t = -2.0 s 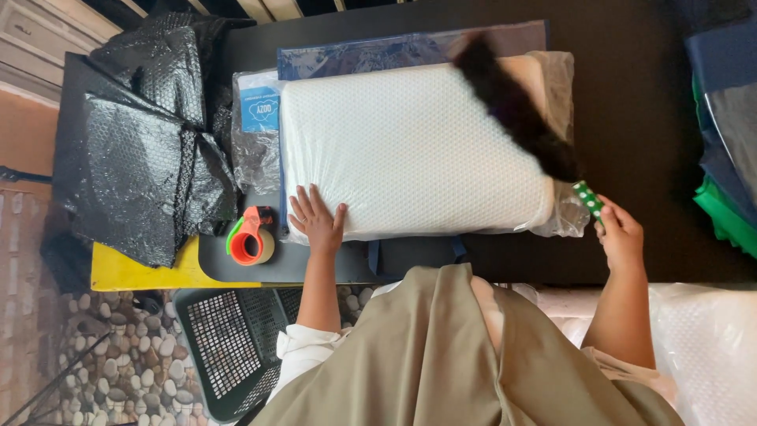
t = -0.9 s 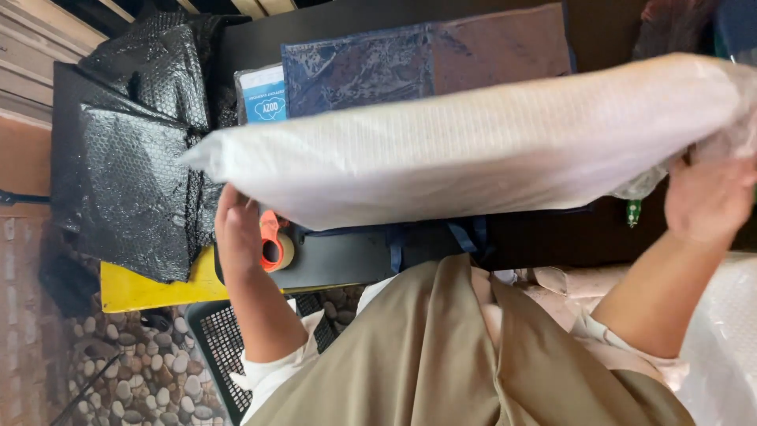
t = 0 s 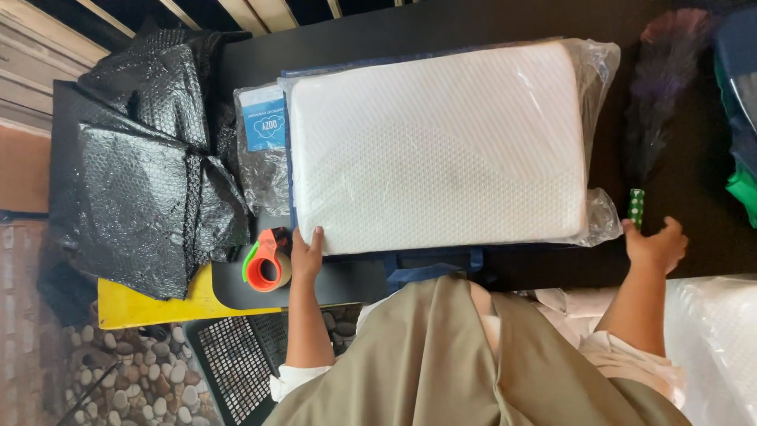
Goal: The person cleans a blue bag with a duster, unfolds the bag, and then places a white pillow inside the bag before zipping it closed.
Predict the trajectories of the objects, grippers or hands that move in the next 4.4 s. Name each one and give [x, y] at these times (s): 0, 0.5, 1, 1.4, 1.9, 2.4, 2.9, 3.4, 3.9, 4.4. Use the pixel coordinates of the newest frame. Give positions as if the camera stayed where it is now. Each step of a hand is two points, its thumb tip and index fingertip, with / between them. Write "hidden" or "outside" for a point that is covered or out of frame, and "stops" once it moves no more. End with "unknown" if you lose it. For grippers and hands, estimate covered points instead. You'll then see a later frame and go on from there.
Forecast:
feather duster with green handle: [658, 109] [504, 90] [399, 119] [354, 189] [360, 215] [401, 197] [434, 159] [515, 122] [576, 119] [580, 144]
left hand: [318, 227]/[303, 221] [339, 209]/[309, 188] [344, 210]/[312, 188] [341, 211]/[318, 194] [341, 215]/[325, 209] [362, 221]/[308, 187] [358, 218]/[307, 189] stops
right hand: [627, 220]/[659, 216] [554, 200]/[548, 189] [501, 173]/[494, 163] [484, 196]/[475, 192] [484, 214]/[482, 201] [534, 220]/[525, 210] [557, 222]/[548, 212] [578, 206]/[575, 195] [610, 195]/[609, 189] [653, 232]/[648, 224]

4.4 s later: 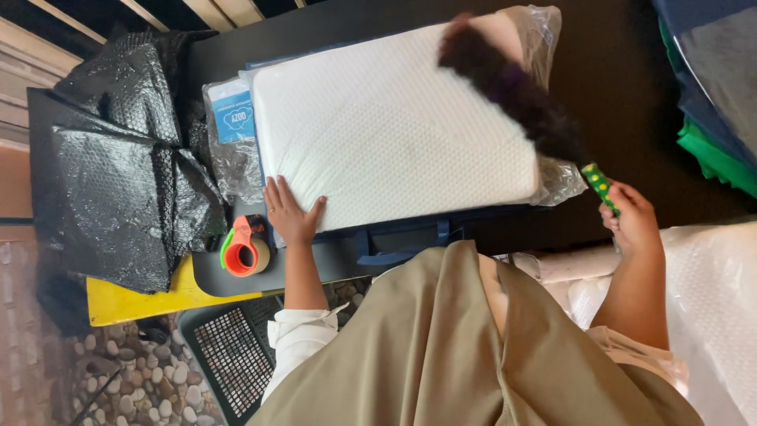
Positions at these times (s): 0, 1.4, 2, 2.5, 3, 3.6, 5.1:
feather duster with green handle: [526, 106] [653, 78] [745, 82] [691, 93] stops
white plastic-wrapped pillow: [396, 128] [396, 128] [394, 132] [407, 135] [450, 147] [444, 131] [566, 136]
blue and clear zip bag: [402, 234] [402, 234] [402, 234] [402, 234] [402, 234] [402, 234] [367, 139]
left hand: [323, 198]/[278, 176] [332, 208]/[284, 195] [289, 230]/[276, 237] [289, 228]/[281, 240] [299, 209]/[272, 197] [350, 258]/[317, 204] [407, 239]/[399, 198]
right hand: [609, 189]/[605, 182] [655, 166]/[653, 160] [691, 174]/[719, 161] [533, 171]/[543, 153] [588, 129]/[644, 62] [437, 219]/[448, 172] [601, 236]/[602, 235]

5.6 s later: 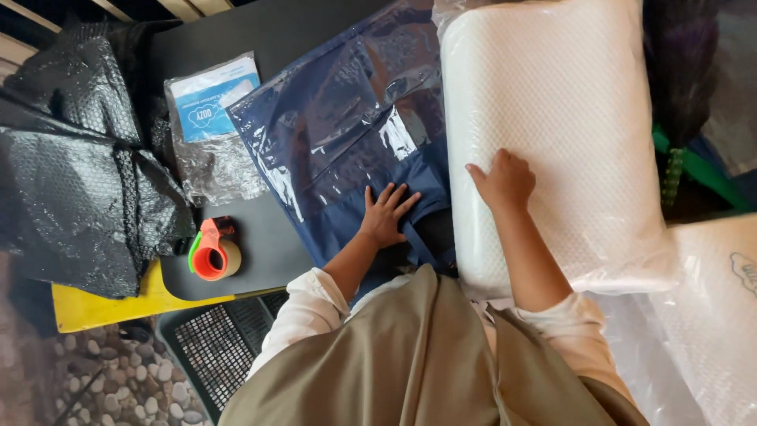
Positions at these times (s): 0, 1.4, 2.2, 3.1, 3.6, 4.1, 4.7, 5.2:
white plastic-wrapped pillow: [554, 144] [527, 215] [494, 157] [473, 137] [487, 127] [479, 129] [426, 118] [394, 108]
blue and clear zip bag: [349, 136] [317, 86] [331, 106] [319, 95] [330, 110] [335, 102] [310, 69] [277, 53]
left hand: [407, 239]/[420, 194] [322, 123]/[322, 98] [382, 164]/[400, 155] [363, 226]/[356, 219] [370, 230]/[364, 228] [370, 224]/[361, 219] [309, 201]/[308, 193] [272, 177]/[270, 168]
right hand: [469, 172]/[495, 171] [468, 247]/[475, 266] [417, 128]/[427, 143] [409, 228]/[386, 221] [379, 211]/[370, 191] [516, 191]/[546, 181] [437, 192]/[431, 203] [399, 182]/[387, 183]

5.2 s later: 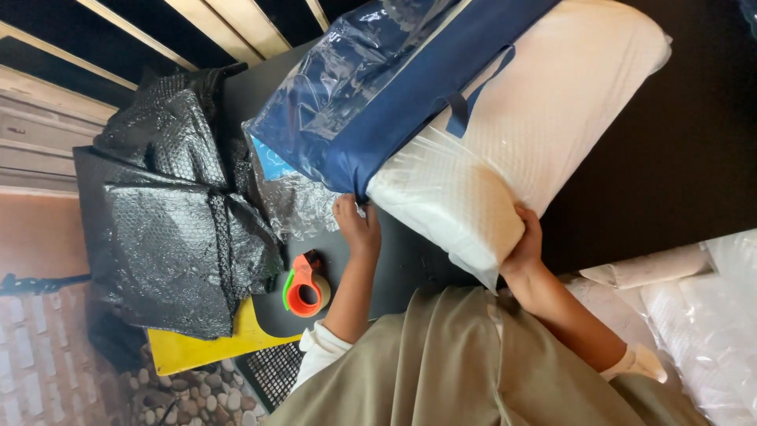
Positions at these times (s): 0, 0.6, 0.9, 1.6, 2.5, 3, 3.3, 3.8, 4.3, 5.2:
white plastic-wrapped pillow: [503, 124] [474, 112] [468, 109] [494, 149] [507, 191] [498, 196] [498, 169] [507, 108] [506, 116] [506, 116]
blue and clear zip bag: [378, 83] [388, 89] [400, 87] [448, 96] [486, 143] [490, 191] [492, 170] [504, 126] [508, 129] [513, 130]
left hand: [363, 205]/[363, 196] [383, 233]/[359, 221] [393, 223]/[361, 222] [351, 245]/[358, 230] [373, 283]/[381, 280] [391, 331]/[370, 306] [385, 287]/[371, 278] [377, 232]/[367, 243] [363, 245]/[361, 238] [370, 252]/[366, 239]
right hand: [514, 201]/[497, 202] [448, 237]/[446, 233] [589, 70]/[607, 43] [640, 98]/[640, 76] [671, 192]/[657, 187] [663, 296]/[656, 258] [659, 233]/[671, 220] [653, 180]/[692, 185] [528, 237]/[518, 235] [598, 204]/[604, 209]

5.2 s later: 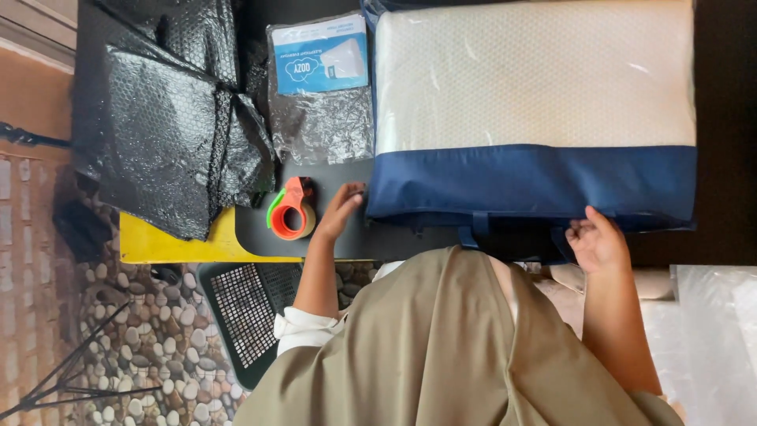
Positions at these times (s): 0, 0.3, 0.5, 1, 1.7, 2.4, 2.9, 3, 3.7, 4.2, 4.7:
blue and clear zip bag: [532, 118] [533, 115] [531, 115] [532, 116] [532, 116] [532, 116] [524, 122] [527, 119] [555, 132] [553, 121] [539, 120]
blue and white product card: [321, 60] [321, 60] [321, 60] [321, 60] [322, 94] [474, 157] [695, 254] [667, 276] [496, 225] [540, 123] [522, 84]
left hand: [361, 198]/[360, 186] [319, 149]/[313, 152] [312, 130]/[316, 126] [327, 110]/[330, 82] [330, 132]/[333, 127] [450, 209]/[461, 201] [473, 213]/[473, 216] [476, 217]/[486, 208] [496, 256]/[498, 250] [485, 273]/[486, 263] [419, 230]/[417, 211]
right hand: [589, 209]/[593, 216] [602, 206]/[607, 223] [590, 185]/[589, 192] [505, 154]/[521, 122] [501, 153]/[517, 123] [458, 207]/[469, 162] [696, 274]/[710, 261] [671, 293]/[680, 284] [496, 205]/[497, 201] [516, 171]/[529, 152] [490, 137]/[497, 112]

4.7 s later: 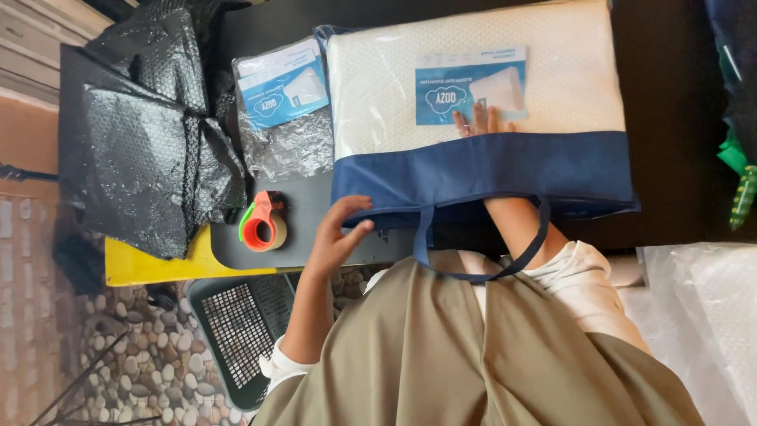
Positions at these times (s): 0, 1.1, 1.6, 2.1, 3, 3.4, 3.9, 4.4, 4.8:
feather duster with green handle: [748, 142] [748, 142] [748, 142] outside [430, 164] [397, 62] [388, 64] [415, 58] [507, 61]
blue and clear zip bag: [479, 116] [489, 134] [477, 132] [471, 124] stops
left hand: [373, 226]/[370, 208] [338, 214]/[344, 218] [322, 209]/[324, 211] [311, 211]/[315, 215] [348, 200]/[313, 185] [369, 195]/[322, 176] [371, 195]/[326, 175] [370, 194]/[324, 175] [388, 163]/[351, 127]
right hand: [451, 139]/[453, 114] [353, 222]/[358, 223] [495, 215]/[499, 219] [702, 197]/[751, 188] [518, 168]/[510, 155] [500, 123]/[497, 111] [478, 126]/[476, 111] [493, 123]/[490, 109] [585, 137]/[582, 123]

